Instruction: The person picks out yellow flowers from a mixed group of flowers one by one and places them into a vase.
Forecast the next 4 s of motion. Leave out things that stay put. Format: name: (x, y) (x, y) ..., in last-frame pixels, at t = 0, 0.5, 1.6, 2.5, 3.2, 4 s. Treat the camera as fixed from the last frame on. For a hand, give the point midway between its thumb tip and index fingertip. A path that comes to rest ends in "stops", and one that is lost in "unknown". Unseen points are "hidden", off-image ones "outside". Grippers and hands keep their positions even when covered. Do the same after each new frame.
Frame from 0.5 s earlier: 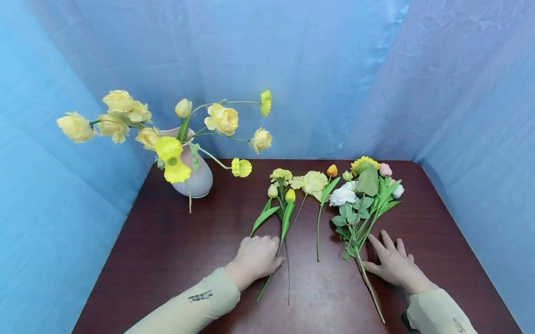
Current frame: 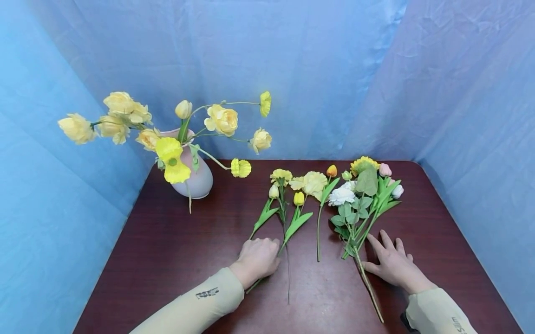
bright yellow tulip: (291, 229) (288, 227) (317, 197) (345, 121) (245, 38) (193, 73)
left hand: (276, 255) (269, 243) (270, 207) (258, 145) (211, 71) (185, 103)

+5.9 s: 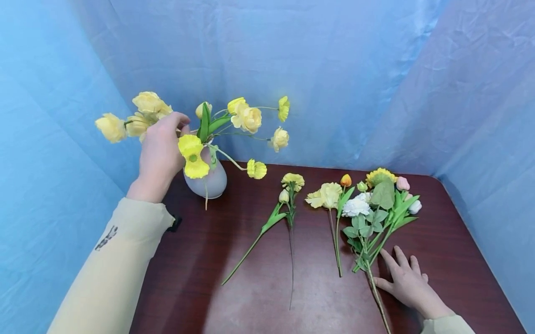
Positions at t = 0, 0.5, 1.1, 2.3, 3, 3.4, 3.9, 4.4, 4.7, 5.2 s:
pale cream tulip: (268, 225) (268, 225) (268, 225) (266, 222) (257, 214) (282, 211) (320, 207) (327, 160) (322, 142) (267, 102)
left hand: (189, 126) (181, 161) (223, 207) (258, 229) (247, 220) (272, 210) (297, 198) (301, 158) (296, 139) (255, 105)

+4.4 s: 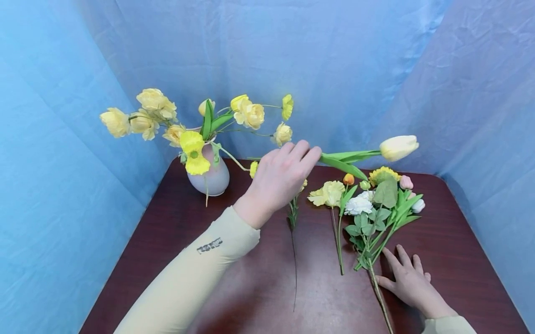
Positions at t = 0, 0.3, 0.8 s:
pale cream tulip: (330, 159) (326, 140) (270, 100)
left hand: (304, 156) (299, 137) (258, 102)

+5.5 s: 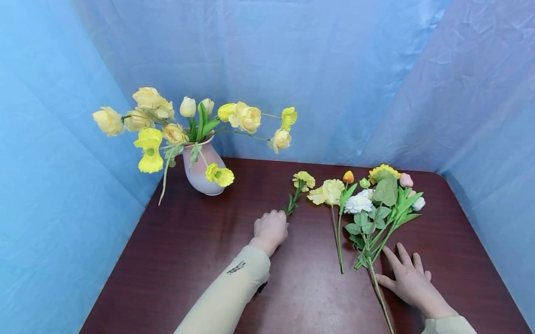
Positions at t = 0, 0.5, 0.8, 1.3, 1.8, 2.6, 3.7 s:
yellow carnation: (288, 211) (279, 206) (282, 199) (304, 192) (293, 172) (271, 133) (236, 108)
left hand: (286, 222) (269, 215) (267, 207) (280, 193) unknown

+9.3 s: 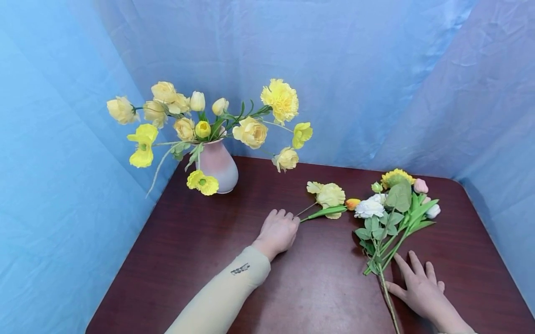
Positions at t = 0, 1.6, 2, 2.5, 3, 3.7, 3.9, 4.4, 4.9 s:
orange-yellow tulip: (311, 216) (298, 191) (278, 175) (248, 150) (229, 134) (206, 121) (209, 124) (208, 123) (221, 131)
left hand: (295, 227) (278, 189) (259, 166) (233, 143) (222, 131) (206, 120) (205, 120) (211, 126) (218, 132)

